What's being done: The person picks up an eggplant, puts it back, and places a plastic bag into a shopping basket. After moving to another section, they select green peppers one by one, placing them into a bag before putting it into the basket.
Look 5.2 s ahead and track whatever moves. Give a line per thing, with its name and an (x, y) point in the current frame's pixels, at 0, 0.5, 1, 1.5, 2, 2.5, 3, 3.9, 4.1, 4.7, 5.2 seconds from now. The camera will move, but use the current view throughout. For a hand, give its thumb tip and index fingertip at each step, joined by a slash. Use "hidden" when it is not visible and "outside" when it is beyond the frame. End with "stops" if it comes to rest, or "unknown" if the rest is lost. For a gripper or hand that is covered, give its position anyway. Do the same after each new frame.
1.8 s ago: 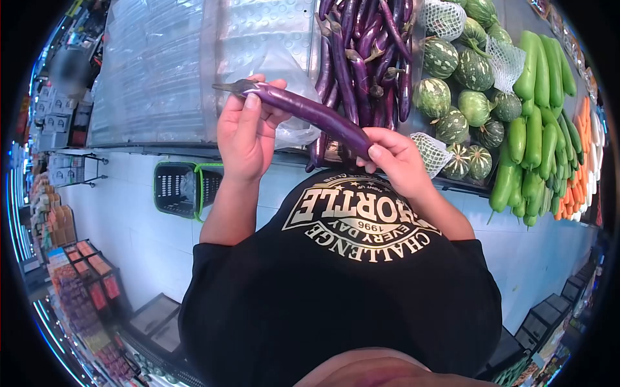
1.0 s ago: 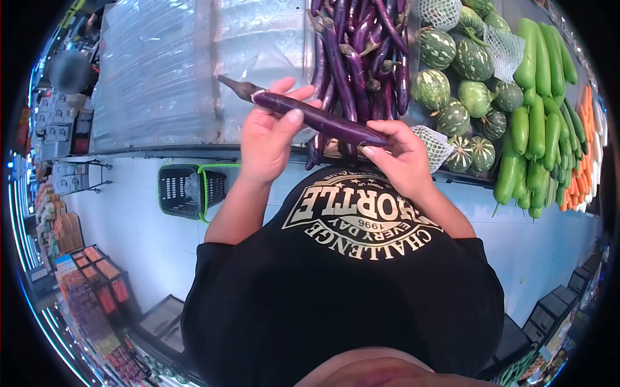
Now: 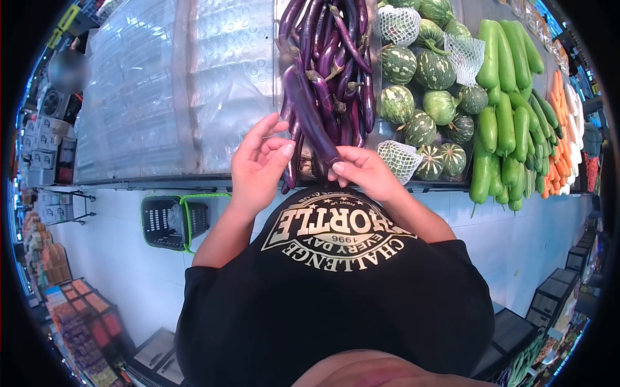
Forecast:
long purple eggplant: (306, 111) (335, 64) (335, 64) (335, 64) (335, 64) (335, 64) (335, 64) (335, 64) (335, 64) (335, 64) hidden
long purple eggplant: hidden hidden hidden hidden hidden hidden (237, 142) (251, 116) (245, 116) (254, 111) (348, 100)
clear plastic bag: (242, 124) (242, 124) (245, 126) (242, 133) (237, 137) (235, 139) (247, 145) (258, 157) stops
left hand: (287, 147)/(277, 116) (253, 134)/(249, 119) (269, 148)/(265, 132) (267, 159)/(259, 153) (267, 166)/(264, 154) (272, 162)/(275, 146) (229, 155)/(230, 138) (169, 137)/(181, 116) (234, 132)/(236, 108) (260, 127)/(265, 117) (265, 152)/(258, 124)
right hand: (335, 167)/(322, 158) (343, 89)/(354, 70) (358, 134)/(364, 111) (354, 145)/(357, 123) (344, 151)/(345, 132) (276, 172)/(272, 140) (288, 133)/(295, 128) (310, 152)/(310, 126) (327, 138)/(313, 133) (318, 178)/(306, 167) (360, 161)/(352, 149)

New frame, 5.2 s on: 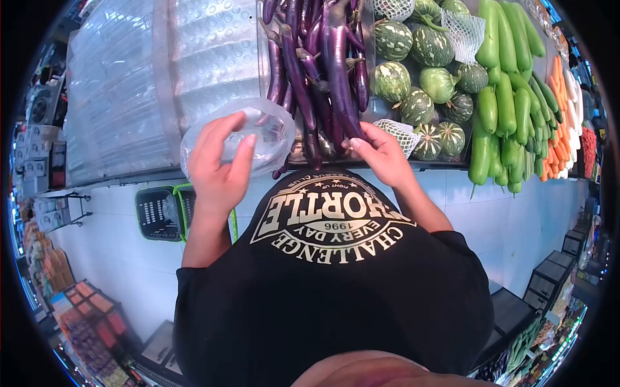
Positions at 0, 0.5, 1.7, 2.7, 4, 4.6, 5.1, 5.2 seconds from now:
clear plastic bag: (244, 135) (244, 135) (206, 181) (243, 279) (177, 298) (146, 233) (138, 217) (138, 217)
left hand: (250, 139)/(240, 109) (219, 145)/(194, 114) (186, 205)/(187, 189) (273, 302)/(235, 278) (176, 302)/(182, 301) (153, 242)/(153, 240) (170, 247)/(168, 246) (177, 250)/(175, 249)
right hand: (355, 142)/(346, 130) (354, 135)/(364, 114) (271, 174)/(273, 168) (260, 277)/(255, 276) (234, 231)/(243, 225) (230, 202)/(239, 197) (228, 203)/(233, 202) (225, 205)/(229, 205)

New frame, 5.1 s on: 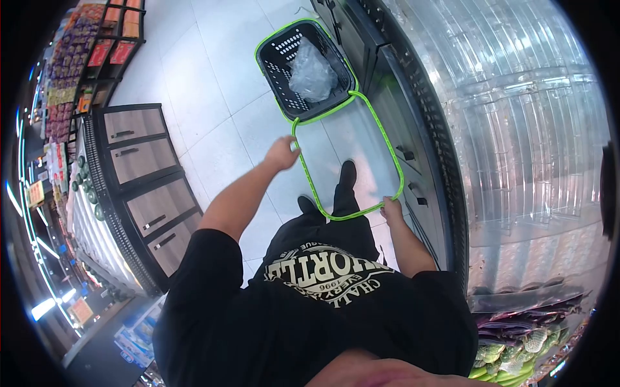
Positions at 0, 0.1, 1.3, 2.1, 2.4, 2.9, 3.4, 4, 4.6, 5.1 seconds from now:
clear plastic bag: (311, 70) (311, 70) (239, 35) outside outside outside outside outside outside outside
black shopping basket with green handle: (305, 71) (305, 70) (276, 23) outside outside outside outside outside outside outside
left hand: (299, 151)/(294, 141) (302, 166)/(297, 155) (205, 180)/(207, 184) (171, 80)/(178, 85) (163, 32)/(172, 42) (168, 3)/(169, 7) outside outside outside outside
right hand: (381, 197)/(382, 197) (379, 195)/(379, 196) (332, 75)/(342, 63) (203, 50)/(216, 46) (188, 31)/(201, 25) (176, 9)/(191, 11) outside/(185, 1) outside outside outside

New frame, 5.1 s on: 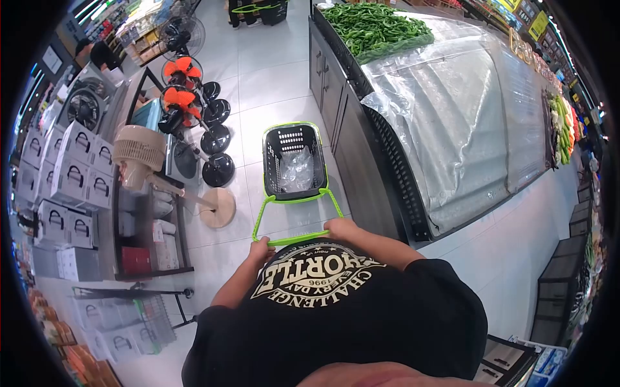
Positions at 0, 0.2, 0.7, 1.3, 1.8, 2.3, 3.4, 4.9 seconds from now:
clear plastic bag: (295, 171) (292, 157) (287, 120) (292, 77) (274, 55) (267, 45) (280, 27) (298, 6)
black shopping basket with green handle: (294, 161) (291, 148) (287, 112) (289, 72) (273, 51) (268, 42) (280, 24) (300, 4)
left hand: (271, 240)/(270, 245) (268, 220)/(264, 224) (268, 175)/(263, 182) (272, 117)/(259, 123) (256, 86)/(251, 90) (247, 72)/(242, 77) (244, 37)/(242, 42) (276, 9)/(275, 12)
right hand: (319, 239)/(329, 234) (316, 222)/(327, 218) (312, 171)/(324, 169) (304, 111)/(314, 110) (287, 82)/(297, 82) (274, 69)/(285, 70) (267, 41)/(272, 46) (286, 12)/(290, 17)

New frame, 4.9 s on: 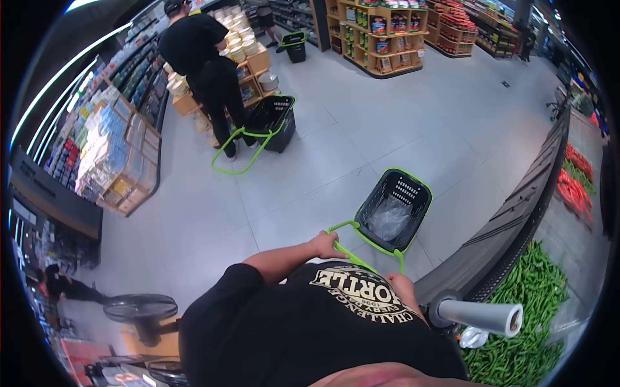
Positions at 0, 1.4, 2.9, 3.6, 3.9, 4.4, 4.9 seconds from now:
clear plastic bag: (389, 219) (447, 158) (499, 123) (517, 126) (523, 125) (525, 122) (528, 118)
black shopping basket with green handle: (393, 210) (461, 135) (509, 102) (528, 110) (534, 111) (535, 108) (536, 104)
left hand: (346, 258)/(335, 240) (395, 162)/(389, 155) (474, 119)/(467, 116) (495, 126)/(489, 124) (504, 125)/(495, 122) (509, 120)/(502, 118) (516, 117)/(510, 116)
right hand: (379, 278)/(388, 283) (419, 183)/(421, 196) (487, 137)/(489, 145) (511, 145)/(511, 150) (517, 142)/(518, 146) (520, 137)/(521, 143) (525, 131)/(531, 139)

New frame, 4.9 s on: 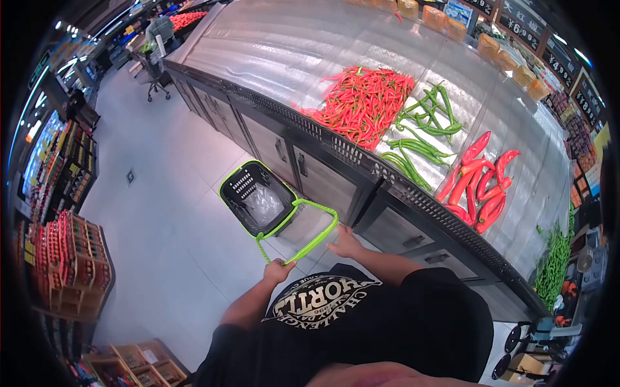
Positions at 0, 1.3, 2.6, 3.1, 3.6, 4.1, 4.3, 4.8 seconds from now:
clear plastic bag: (263, 204) (241, 172) (247, 173) (268, 147) (388, 229) (438, 257) (445, 242) (433, 147)
black shopping basket with green handle: (258, 198) (235, 168) (243, 167) (245, 147) (264, 162) stops
left hand: (296, 263)/(283, 266) (236, 205)/(233, 206) (236, 182)/(235, 182) (265, 158)/(266, 159) (356, 243)/(358, 246) (413, 259)/(412, 255) (425, 234)/(421, 236) (416, 124)/(421, 122)
right hand: (329, 244)/(337, 225) (322, 227)/(324, 233) (318, 240)/(326, 241) (304, 211)/(317, 215) (377, 243)/(372, 239) (411, 260)/(411, 260) (421, 253)/(417, 254) (450, 182)/(445, 185)

